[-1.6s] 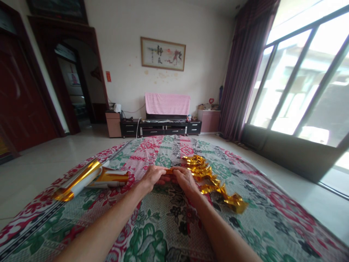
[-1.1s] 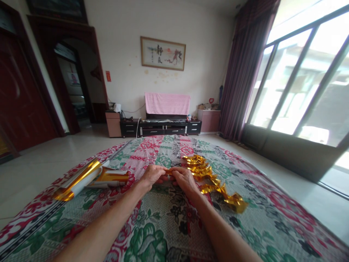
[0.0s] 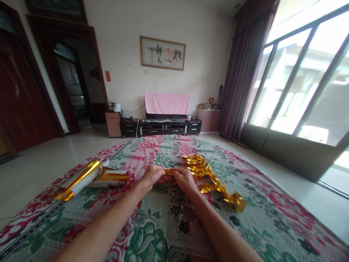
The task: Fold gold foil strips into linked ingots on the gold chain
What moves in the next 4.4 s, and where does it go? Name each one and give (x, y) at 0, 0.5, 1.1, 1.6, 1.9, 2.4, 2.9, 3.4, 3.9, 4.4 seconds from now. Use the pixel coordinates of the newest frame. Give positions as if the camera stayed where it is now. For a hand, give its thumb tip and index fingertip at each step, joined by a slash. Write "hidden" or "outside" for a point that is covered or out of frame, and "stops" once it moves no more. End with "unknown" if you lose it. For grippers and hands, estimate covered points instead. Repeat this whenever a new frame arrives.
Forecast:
right hand: (174, 172)/(168, 169) (174, 173)/(169, 170) (173, 171)/(168, 175) (174, 171)/(168, 173) (174, 171)/(169, 174) (174, 171)/(169, 174) (174, 171)/(169, 173) (174, 171)/(170, 175) stops

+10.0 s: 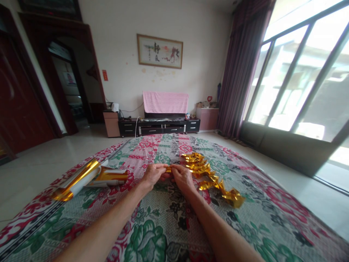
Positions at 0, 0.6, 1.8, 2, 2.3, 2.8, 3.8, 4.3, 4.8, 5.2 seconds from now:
left hand: (166, 169)/(169, 165) (166, 171)/(170, 170) (164, 164)/(166, 158) (169, 166)/(166, 163) (170, 168)/(168, 167) (163, 169)/(166, 168) (165, 168)/(169, 166) stops
right hand: (173, 168)/(169, 167) (172, 170)/(167, 169) (170, 171)/(167, 172) (171, 169)/(169, 170) (169, 170)/(168, 171) (171, 169)/(173, 160) (174, 168)/(170, 166) stops

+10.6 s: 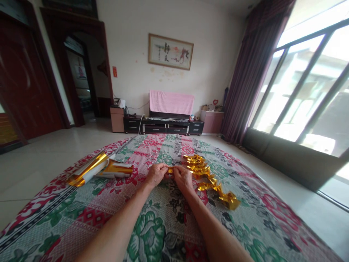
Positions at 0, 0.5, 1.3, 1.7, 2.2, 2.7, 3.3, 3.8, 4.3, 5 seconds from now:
small folded gold foil piece: (171, 170) (170, 171) (170, 167) (170, 168) (170, 166) (171, 166) (172, 167) (173, 168) (178, 170) (199, 179)
left hand: (167, 168)/(171, 168) (167, 169)/(170, 168) (165, 167)/(168, 167) (166, 166)/(169, 166) (163, 167)/(168, 162) (166, 167)/(168, 167) (168, 170)/(169, 166) (165, 168)/(168, 167) (171, 171)/(173, 172) (194, 177)/(195, 180)
right hand: (176, 169)/(171, 169) (175, 168)/(171, 170) (180, 170)/(176, 163) (178, 171)/(173, 167) (179, 171)/(175, 169) (176, 171)/(175, 161) (174, 171)/(175, 162) (179, 172)/(176, 162) (191, 163)/(187, 156) (207, 167)/(201, 168)

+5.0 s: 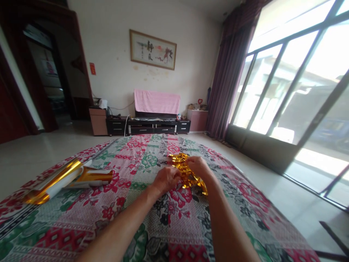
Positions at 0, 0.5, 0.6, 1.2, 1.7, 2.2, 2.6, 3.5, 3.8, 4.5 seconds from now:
white-backed gold foil sheet: hidden hidden hidden hidden hidden (107, 178) (110, 182) (147, 174) (148, 175) (149, 179)
curled stack of gold foil sheets: (94, 177) (94, 177) (94, 177) (94, 177) (94, 177) (85, 176) (91, 174) (97, 173) (89, 178) (89, 178)
left hand: (178, 176)/(180, 178) (180, 176)/(182, 177) (179, 176)/(181, 174) (150, 167)/(154, 166) (97, 166)/(104, 163) (96, 170)/(101, 167) (97, 170)/(99, 173) (104, 167)/(108, 166) (134, 167)/(137, 159) (142, 176)/(147, 166)
right hand: (190, 164)/(185, 166) (189, 165)/(185, 167) (189, 164)/(185, 166) (167, 165)/(161, 166) (121, 182)/(118, 179) (110, 182)/(108, 185) (114, 191)/(118, 189) (153, 174)/(152, 175) (154, 174)/(152, 174) (154, 180)/(156, 164)

